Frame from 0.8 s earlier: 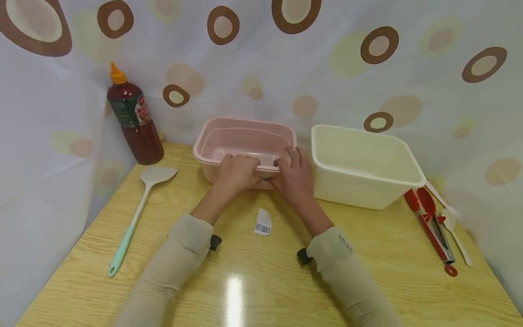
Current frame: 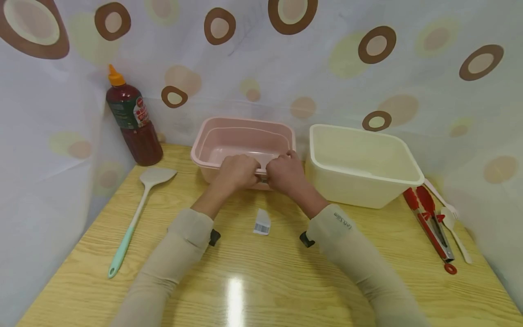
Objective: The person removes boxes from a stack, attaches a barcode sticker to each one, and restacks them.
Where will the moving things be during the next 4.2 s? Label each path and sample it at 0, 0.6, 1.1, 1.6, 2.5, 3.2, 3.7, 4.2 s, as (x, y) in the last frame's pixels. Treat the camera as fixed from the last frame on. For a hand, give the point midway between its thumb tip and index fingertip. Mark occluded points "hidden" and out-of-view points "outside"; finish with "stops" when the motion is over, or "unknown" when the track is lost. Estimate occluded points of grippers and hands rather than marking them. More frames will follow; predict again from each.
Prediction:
barcode sticker: (261, 229) (261, 229) (261, 229) (261, 229) (261, 229) (261, 229) (286, 211) (293, 195)
white sticker backing paper: (262, 221) (262, 221) (262, 221) (262, 221) (262, 221) (264, 221) (286, 202) (295, 187)
left hand: (262, 177) (260, 177) (256, 176) (257, 177) (270, 170) (267, 215) (288, 198) (292, 181)
right hand: (279, 178) (280, 177) (278, 163) (283, 165) (298, 177) (298, 198) (296, 201) (303, 197)

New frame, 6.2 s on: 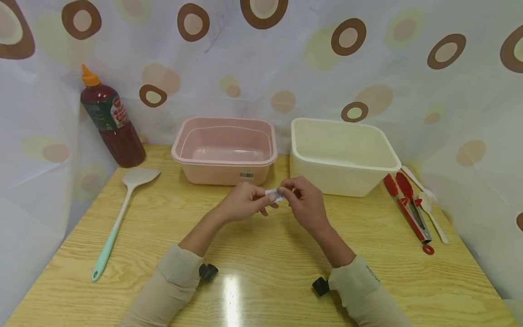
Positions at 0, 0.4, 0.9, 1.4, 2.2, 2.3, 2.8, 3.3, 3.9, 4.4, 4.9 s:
barcode sticker: (275, 194) (276, 192) (272, 191) (272, 192) (275, 190) (275, 190) (274, 193) (274, 193) (272, 202) stops
white sticker backing paper: (273, 195) (276, 192) (272, 192) (271, 192) (271, 193) (271, 193) (271, 195) (270, 196) (271, 204) (270, 209) (269, 208)
left hand: (281, 199) (278, 192) (274, 190) (275, 187) (277, 190) (277, 191) (276, 192) (276, 193) (273, 199) stops
right hand: (285, 188) (289, 185) (286, 188) (285, 189) (279, 189) (278, 189) (278, 191) (278, 191) (277, 197) stops

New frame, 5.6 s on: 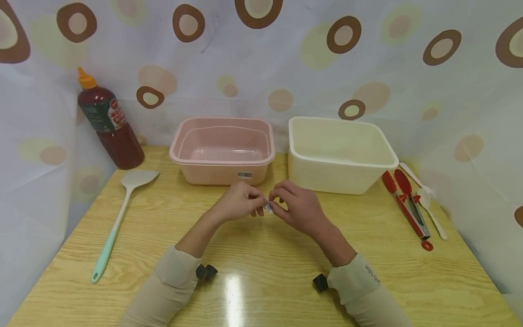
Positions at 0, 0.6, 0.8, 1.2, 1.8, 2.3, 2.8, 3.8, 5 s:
barcode sticker: (269, 206) (269, 204) (269, 204) (268, 206) (270, 209) (266, 211) (267, 207) (276, 197) (348, 176)
white sticker backing paper: (268, 208) (268, 205) (267, 206) (267, 207) (269, 210) (264, 213) (265, 210) (264, 204) (258, 217)
left hand: (272, 203) (269, 202) (269, 203) (269, 202) (270, 204) (264, 208) (266, 208) (263, 205) (260, 203)
right hand: (276, 200) (278, 199) (274, 198) (272, 199) (276, 202) (274, 205) (278, 202) (287, 194) (351, 171)

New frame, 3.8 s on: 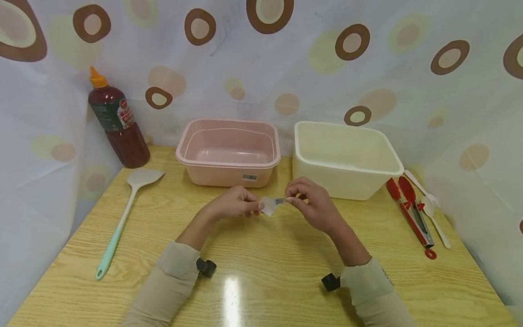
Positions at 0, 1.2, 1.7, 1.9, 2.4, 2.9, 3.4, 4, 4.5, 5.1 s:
barcode sticker: (281, 201) (353, 181) (351, 187) (351, 188) (342, 188) (343, 188) stops
white sticker backing paper: (268, 206) (262, 219) stops
left hand: (268, 208) (265, 205) (330, 192) (345, 186) (341, 182) (343, 196) (347, 190) (346, 187) stops
right hand: (292, 198) (356, 176) (351, 181) (351, 183) (349, 186) (351, 183) stops

